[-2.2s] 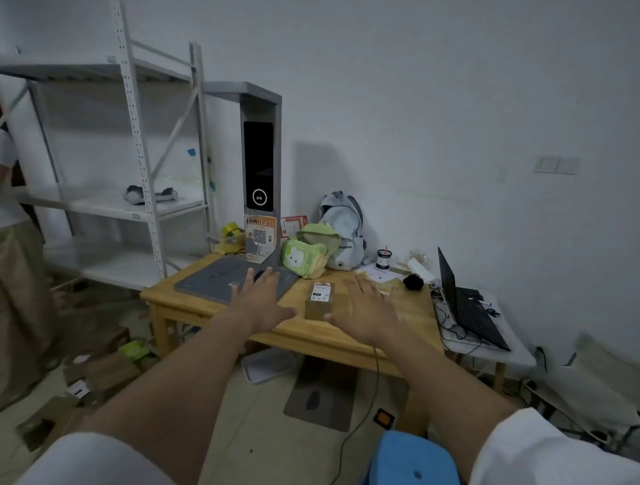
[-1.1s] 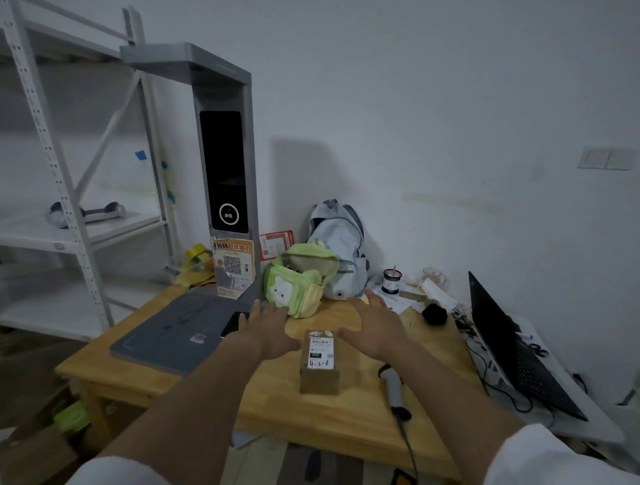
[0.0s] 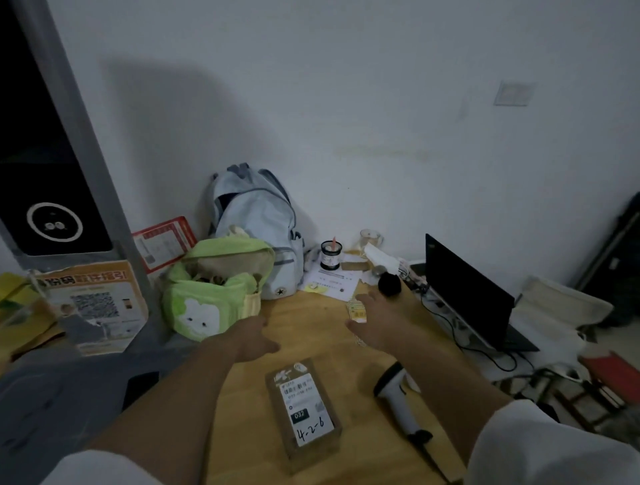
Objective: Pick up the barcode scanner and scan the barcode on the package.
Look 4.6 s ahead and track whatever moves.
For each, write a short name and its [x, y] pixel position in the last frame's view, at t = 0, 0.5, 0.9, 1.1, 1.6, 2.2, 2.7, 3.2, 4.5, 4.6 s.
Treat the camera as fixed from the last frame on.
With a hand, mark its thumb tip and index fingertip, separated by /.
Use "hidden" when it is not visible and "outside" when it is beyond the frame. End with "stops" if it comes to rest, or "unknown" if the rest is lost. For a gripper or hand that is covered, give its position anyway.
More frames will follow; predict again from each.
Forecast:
small cardboard package: [303, 412] [303, 412] [304, 410] [307, 410] [310, 403] [306, 400] [304, 399] [307, 402] [313, 402] [313, 402]
corded barcode scanner with black head: [398, 399] [398, 399] [397, 400] [397, 401] [396, 404] [349, 404] [333, 402] [333, 400] [379, 389] [387, 394]
left hand: [282, 343]/[266, 317] [279, 377]/[273, 374] [289, 410]/[270, 397] [292, 410]/[276, 396] [296, 399]/[282, 392] [306, 424]/[288, 408] [304, 426]/[289, 411] stops
right hand: [345, 318]/[357, 292] [389, 381]/[396, 385] unknown

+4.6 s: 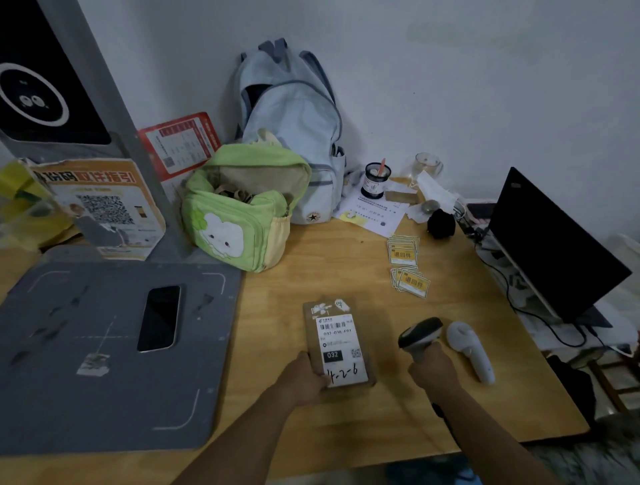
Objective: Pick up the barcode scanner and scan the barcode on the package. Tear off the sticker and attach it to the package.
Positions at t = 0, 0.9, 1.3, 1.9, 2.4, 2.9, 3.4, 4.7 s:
corded barcode scanner with black head: [423, 350] [427, 380] stops
yellow and white printed sticker: [414, 283] [414, 283] [414, 283] [414, 283] [410, 285] [400, 265] [351, 296] [348, 296]
left hand: [329, 375]/[314, 355] [338, 362]/[319, 341] [350, 325]/[329, 298] [355, 313]/[337, 309] [358, 307]/[333, 307] [345, 313]/[322, 302] [352, 300]/[348, 288] [342, 293]/[340, 293]
right hand: [418, 367]/[420, 365] [411, 362]/[431, 374] [437, 300]/[438, 312] [417, 281]/[415, 280] [427, 286]/[425, 283] [419, 269]/[412, 267] [361, 294]/[359, 293] [357, 283]/[356, 292]

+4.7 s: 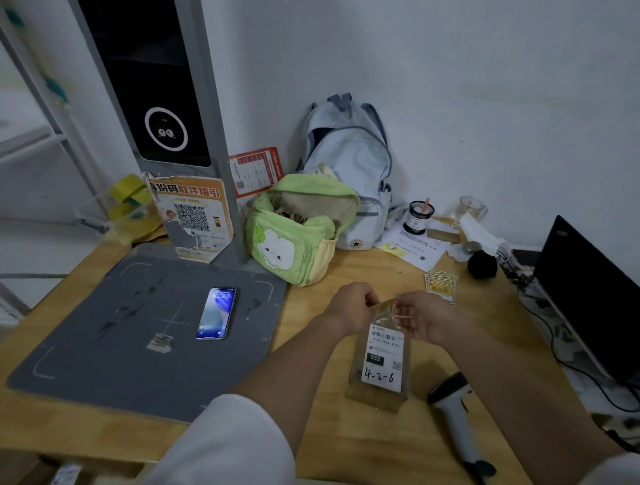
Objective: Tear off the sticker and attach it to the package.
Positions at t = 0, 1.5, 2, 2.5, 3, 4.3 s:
yellow and white printed sticker: [385, 311] [412, 280] [420, 283] [418, 291] [415, 283] [400, 303]
pale yellow sticker backing paper: hidden [398, 275] [386, 268] [387, 283] [362, 285] [344, 271]
left hand: [380, 308]/[378, 308] [388, 270]/[387, 269] [362, 262]/[366, 264] [364, 274]/[375, 271] [335, 282]/[347, 275] [375, 274]/[376, 276]
right hand: [394, 300]/[394, 307] [424, 281]/[417, 285] [443, 288]/[437, 293] [448, 289]/[430, 287] [424, 284]/[423, 282] [414, 304]/[413, 298]

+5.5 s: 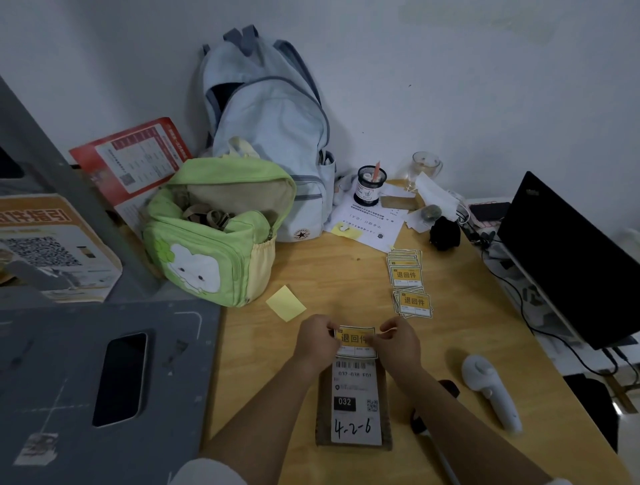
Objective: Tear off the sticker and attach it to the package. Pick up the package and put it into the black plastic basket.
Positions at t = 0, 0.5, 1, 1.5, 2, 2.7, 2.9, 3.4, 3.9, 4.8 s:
small cardboard package: [354, 392] [354, 392] [354, 392] [354, 392] [354, 392] [354, 392] [353, 393] [352, 383] [378, 326] [481, 373]
yellow and white printed sticker: [355, 341] [354, 345] [354, 349] [354, 348] [355, 348] [352, 349] [350, 349] [350, 341] [370, 275] [496, 296]
left hand: [334, 339]/[336, 325] [332, 339]/[333, 325] [331, 343]/[334, 333] [330, 341]/[332, 334] [328, 339]/[331, 331] [336, 349]/[339, 324] [332, 347]/[328, 319] [323, 341]/[338, 360] [331, 296]/[355, 307] [433, 292]/[444, 323]
right hand: [367, 335]/[380, 331] [367, 339]/[376, 340] [366, 340]/[375, 345] [366, 339]/[376, 345] [366, 338]/[378, 344] [367, 344]/[370, 321] [367, 345]/[371, 318] [384, 362]/[373, 377] [414, 293]/[381, 308] [537, 349]/[485, 344]

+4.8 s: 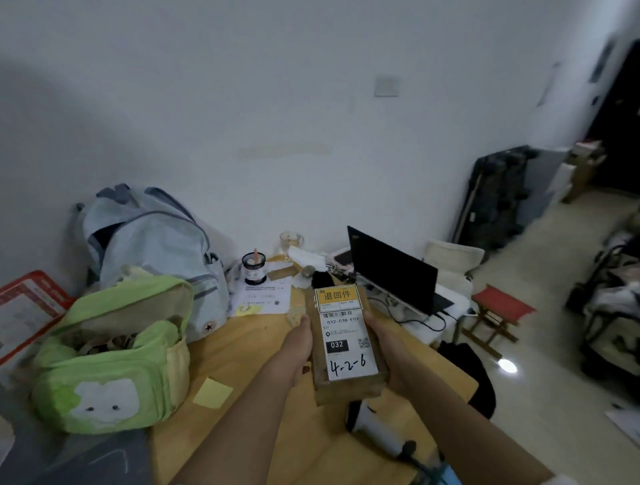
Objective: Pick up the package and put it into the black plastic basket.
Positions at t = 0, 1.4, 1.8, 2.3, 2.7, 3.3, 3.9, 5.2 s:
small cardboard package: [345, 343] outside outside outside outside outside outside outside
yellow and white printed sticker: [337, 298] outside outside outside outside outside outside outside
left hand: [305, 311]/[323, 330] outside outside outside outside outside outside outside
right hand: [362, 314]/[343, 327] outside outside outside outside outside outside outside

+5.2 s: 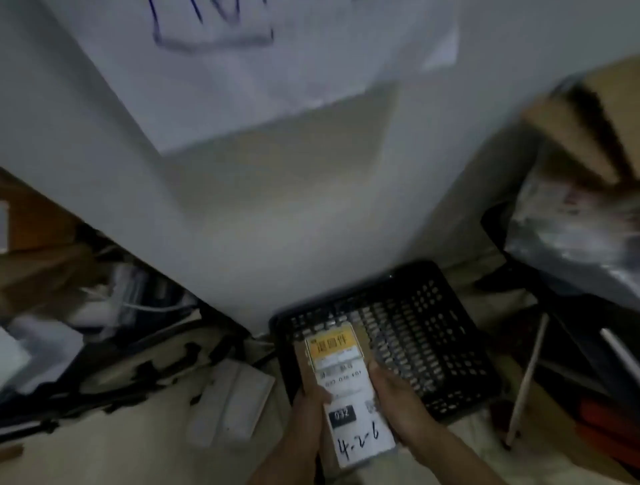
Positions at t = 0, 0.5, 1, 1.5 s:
small cardboard package: [345, 398] [337, 379] [340, 380] [338, 371]
left hand: [335, 402]/[340, 392] [324, 372]/[329, 370] [329, 379]/[320, 377] [333, 375]/[328, 370]
right hand: [370, 365]/[350, 374] [357, 360]/[349, 359] [351, 364]/[349, 375] [346, 376]/[344, 370]

